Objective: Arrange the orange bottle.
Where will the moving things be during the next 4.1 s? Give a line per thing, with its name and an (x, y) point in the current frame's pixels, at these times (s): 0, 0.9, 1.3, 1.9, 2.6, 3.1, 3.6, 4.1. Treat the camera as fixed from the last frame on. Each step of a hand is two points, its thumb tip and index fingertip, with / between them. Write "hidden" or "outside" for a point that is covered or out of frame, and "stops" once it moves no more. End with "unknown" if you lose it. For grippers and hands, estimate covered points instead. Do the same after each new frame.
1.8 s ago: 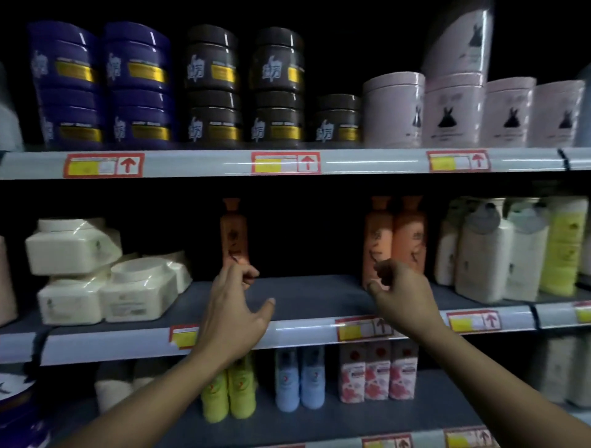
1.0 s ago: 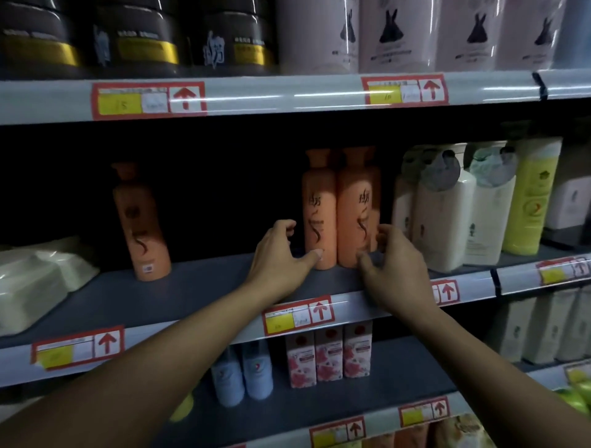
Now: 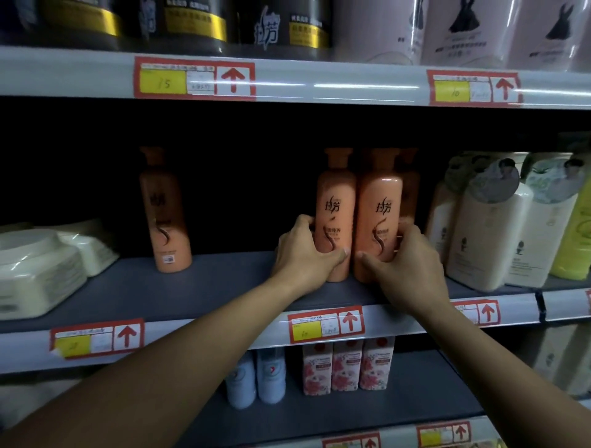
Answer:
orange bottle: (335, 217) (209, 222) (205, 217) (210, 212) stops
orange bottle: (379, 217) (275, 221) (254, 217) (247, 210) (243, 208) stops
left hand: (347, 249)/(316, 220) (225, 256)/(199, 237) (224, 249)/(190, 234) (228, 240)/(187, 226) (221, 239)/(188, 231) (218, 258)/(209, 257) (280, 268)/(266, 270) (354, 278)/(340, 282)
right hand: (353, 253)/(389, 233) (268, 269)/(288, 244) (242, 260)/(269, 237) (233, 251)/(265, 234) (231, 249)/(263, 238) (263, 260)/(267, 264) (321, 266)/(320, 271) (387, 277)/(385, 284)

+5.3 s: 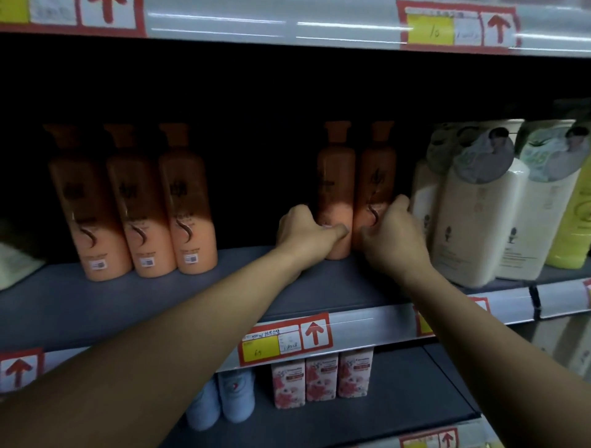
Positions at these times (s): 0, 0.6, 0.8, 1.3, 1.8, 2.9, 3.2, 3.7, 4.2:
orange bottle: (335, 191) (324, 198) (322, 200) (296, 212) (181, 226) (51, 228) (58, 223) stops
orange bottle: (375, 188) (370, 194) (367, 198) (352, 208) (274, 218) (118, 221) (114, 219) (112, 217) (118, 216)
left hand: (343, 227)/(323, 229) (343, 230)/(315, 220) (334, 239)/(309, 219) (309, 258)/(282, 220) (192, 284)/(177, 242) (66, 285)/(40, 247) (71, 280)/(47, 245) (70, 281)/(45, 243) (71, 280)/(51, 240)
right hand: (367, 223)/(388, 213) (349, 231)/(384, 214) (345, 239)/(378, 215) (327, 255)/(364, 221) (254, 270)/(291, 233) (105, 276)/(145, 240) (100, 273)/(140, 236) (94, 273)/(141, 241) (98, 272)/(151, 235)

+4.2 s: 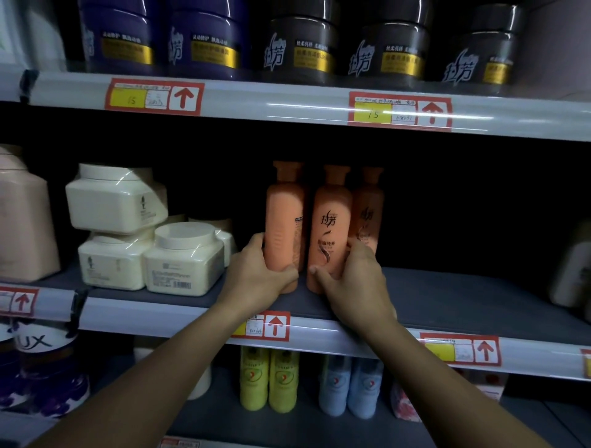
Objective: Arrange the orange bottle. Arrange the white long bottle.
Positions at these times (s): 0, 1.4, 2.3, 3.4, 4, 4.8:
tall white pump bottle: outside outside outside outside (506, 249) (463, 237)
tall white pump bottle: outside outside outside outside outside (517, 244)
left hand: (296, 270)/(281, 240) (387, 310)/(387, 275) outside outside/(579, 271) (531, 292)/(474, 262) (490, 276)/(431, 245)
right hand: (312, 268)/(341, 246) (442, 290)/(447, 282) outside outside (578, 296)/(589, 279) (503, 274)/(524, 260)

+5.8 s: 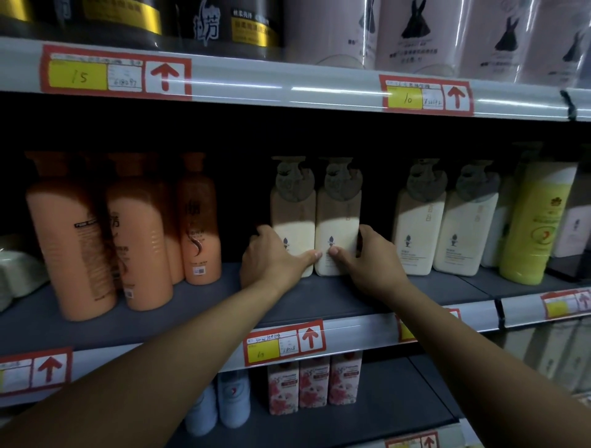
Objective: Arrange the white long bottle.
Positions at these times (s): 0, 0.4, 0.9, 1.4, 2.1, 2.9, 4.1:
tall white pump bottle: (419, 219) (419, 219) (419, 219) (419, 219) (419, 219) (421, 217) (342, 239)
tall white pump bottle: (466, 220) (466, 220) (466, 220) (466, 220) (466, 220) (467, 216) (404, 236)
left hand: (320, 250)/(272, 237) (306, 265)/(274, 244) (287, 283)/(282, 267) (362, 290)/(351, 269) (424, 269)/(386, 234) (447, 245)/(391, 224) (372, 279)/(321, 245)
right hand: (331, 246)/(348, 233) (334, 245)/(349, 239) (368, 269)/(372, 274) (440, 283)/(442, 276) (473, 278)/(491, 252) (447, 247)/(477, 236) (385, 275)/(417, 259)

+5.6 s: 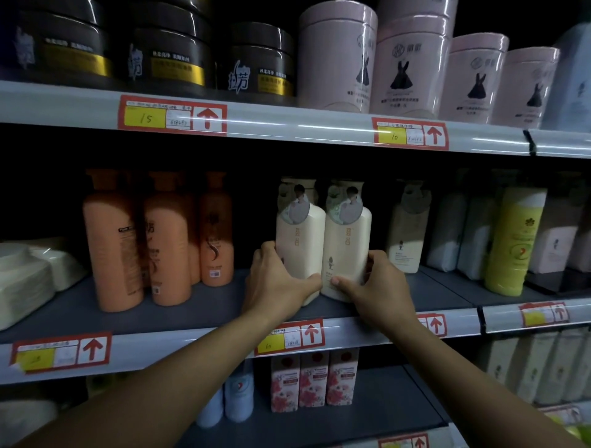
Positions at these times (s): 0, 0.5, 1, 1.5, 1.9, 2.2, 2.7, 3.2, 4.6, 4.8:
tall white pump bottle: (408, 228) (408, 228) (408, 228) (408, 228) (408, 228) (408, 228) (407, 226) (398, 235) (397, 244) (396, 246)
left hand: (318, 275)/(281, 246) (318, 275)/(278, 242) (311, 286)/(279, 249) (328, 282)/(307, 253) (324, 268)/(272, 227) (329, 262)/(277, 221) (322, 264)/(283, 233) (321, 266)/(280, 232) (290, 288)/(254, 245) (254, 284)/(224, 246)
right hand: (332, 278)/(360, 259) (339, 285)/(358, 265) (369, 293)/(384, 282) (404, 292)/(414, 280) (408, 280)/(425, 261) (393, 261)/(423, 247) (382, 249)/(421, 239) (372, 261)/(410, 247) (371, 284)/(420, 255) (352, 278)/(398, 247)

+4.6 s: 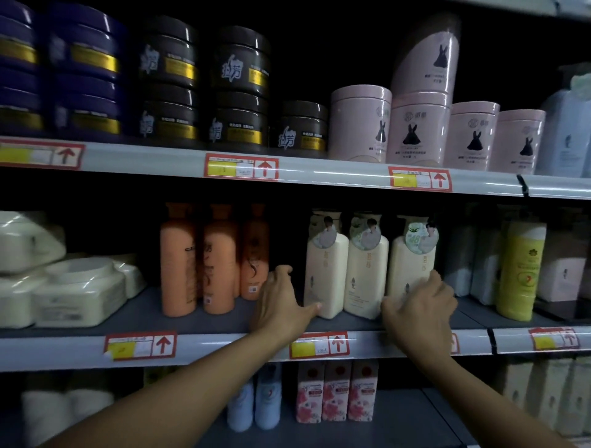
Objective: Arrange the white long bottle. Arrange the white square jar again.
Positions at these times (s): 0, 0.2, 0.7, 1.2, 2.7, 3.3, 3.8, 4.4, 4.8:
white square jar: (28, 242) (28, 242) (28, 242) (28, 242) (30, 238) (10, 239) (18, 237) stops
white square jar: (79, 294) (79, 294) (79, 294) (79, 294) (98, 293) stops
left hand: (319, 302)/(289, 265) (290, 297)/(266, 265) (196, 307)/(171, 275) (115, 312)/(87, 290) outside outside outside outside outside
right hand: (388, 302)/(432, 278) (372, 295)/(411, 270) (268, 300)/(287, 273) (205, 316)/(224, 288) (25, 299)/(84, 258) (20, 304)/(84, 259) (61, 302)/(87, 261) (78, 296)/(100, 255) (79, 285)/(95, 254)

